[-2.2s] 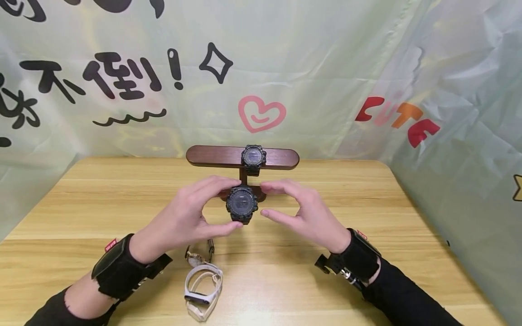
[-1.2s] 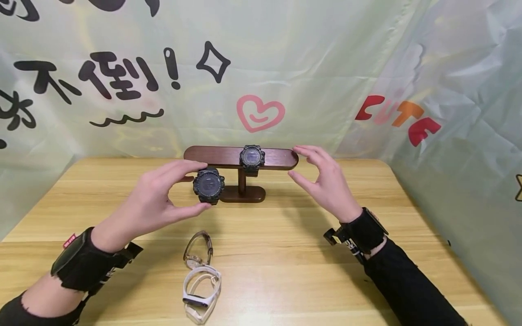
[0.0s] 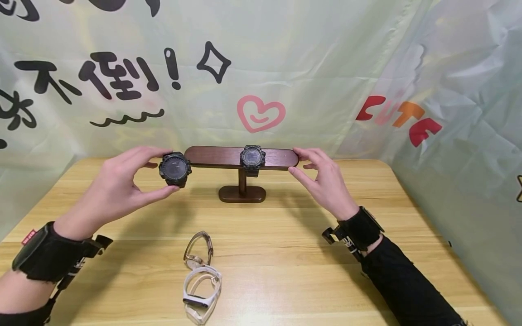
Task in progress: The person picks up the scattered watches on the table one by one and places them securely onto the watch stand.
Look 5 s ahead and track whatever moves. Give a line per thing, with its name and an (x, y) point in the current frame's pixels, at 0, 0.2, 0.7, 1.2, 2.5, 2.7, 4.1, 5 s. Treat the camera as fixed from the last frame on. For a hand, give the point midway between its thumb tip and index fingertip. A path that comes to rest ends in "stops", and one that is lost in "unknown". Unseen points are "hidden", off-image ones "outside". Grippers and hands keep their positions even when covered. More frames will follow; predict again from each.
black digital watch with dark face: (175, 168) (172, 166) (171, 161) (180, 157) (200, 158) (203, 157) (225, 158) (227, 159)
left hand: (176, 172) (173, 170) (174, 164) (184, 161) (204, 162) (206, 162) (228, 163) (231, 163)

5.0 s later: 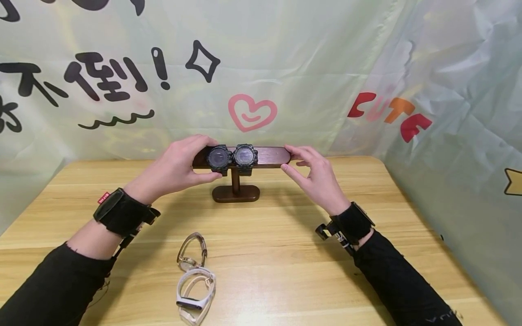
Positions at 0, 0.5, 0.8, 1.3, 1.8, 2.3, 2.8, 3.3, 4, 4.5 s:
left hand: (223, 163) (223, 162) (223, 161) (222, 160) (219, 162) (211, 165) (208, 177) (215, 200) (195, 221) (193, 245)
right hand: (288, 157) (288, 158) (289, 157) (289, 157) (290, 157) (291, 156) (291, 155) (280, 164) (255, 191) (250, 199)

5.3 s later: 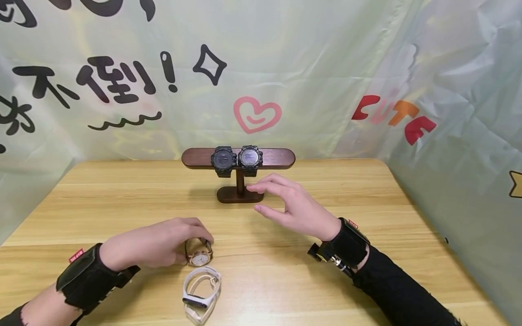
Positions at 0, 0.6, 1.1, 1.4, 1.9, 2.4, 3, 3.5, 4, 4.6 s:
rose-gold watch with white dial and brown strap: (199, 254) (206, 251) (207, 251) (208, 251) (212, 245) (222, 224) (234, 203) (243, 197) (253, 196) (253, 196)
left hand: (202, 253) (208, 252) (210, 254) (211, 256) (216, 249) (229, 227) (238, 208) (246, 203) (252, 202) (250, 201)

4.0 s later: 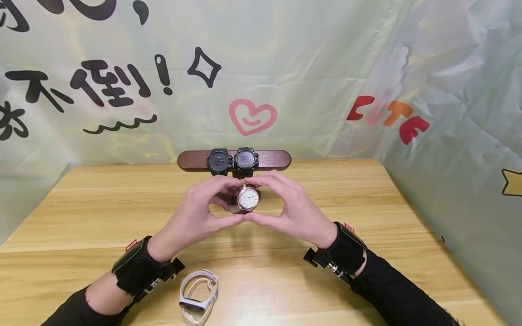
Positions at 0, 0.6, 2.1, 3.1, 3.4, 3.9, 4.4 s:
rose-gold watch with white dial and brown strap: (248, 197) (249, 198) (266, 184) (292, 164) (296, 161) (301, 159) (300, 158)
left hand: (248, 204) (246, 203) (231, 191) (193, 165) stops
right hand: (250, 201) (251, 200) (268, 188) (294, 167) (298, 164) (303, 161) (303, 161)

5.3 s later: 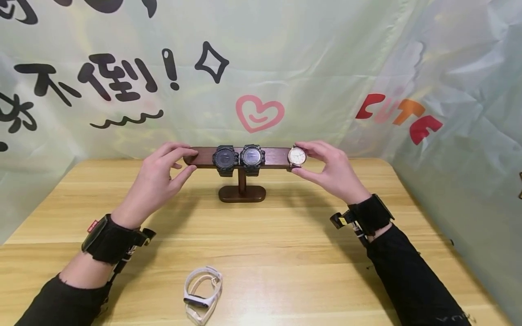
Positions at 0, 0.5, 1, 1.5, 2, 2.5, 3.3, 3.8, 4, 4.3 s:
rose-gold watch with white dial and brown strap: (297, 157) (291, 156) (281, 156) (275, 156) stops
right hand: (299, 158) (294, 158) (284, 159) (277, 158) (275, 158) (275, 158) (275, 158) (276, 158) (278, 157) (289, 151)

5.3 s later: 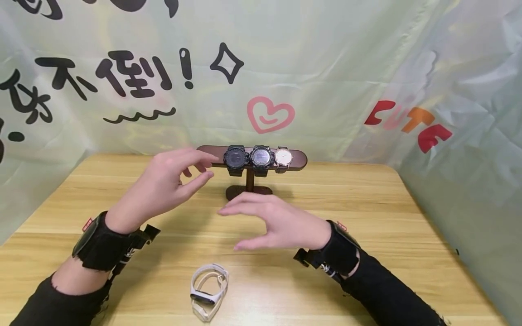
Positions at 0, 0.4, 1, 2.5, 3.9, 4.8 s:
white fitness band with black screen: (209, 284) (209, 284) (209, 285) (217, 248) (235, 200) (235, 203)
left hand: (217, 169) (224, 188) (231, 198) (226, 194) (221, 187) (228, 200)
right hand: (230, 232) (215, 267) (209, 289) (216, 253) (237, 202) (237, 204)

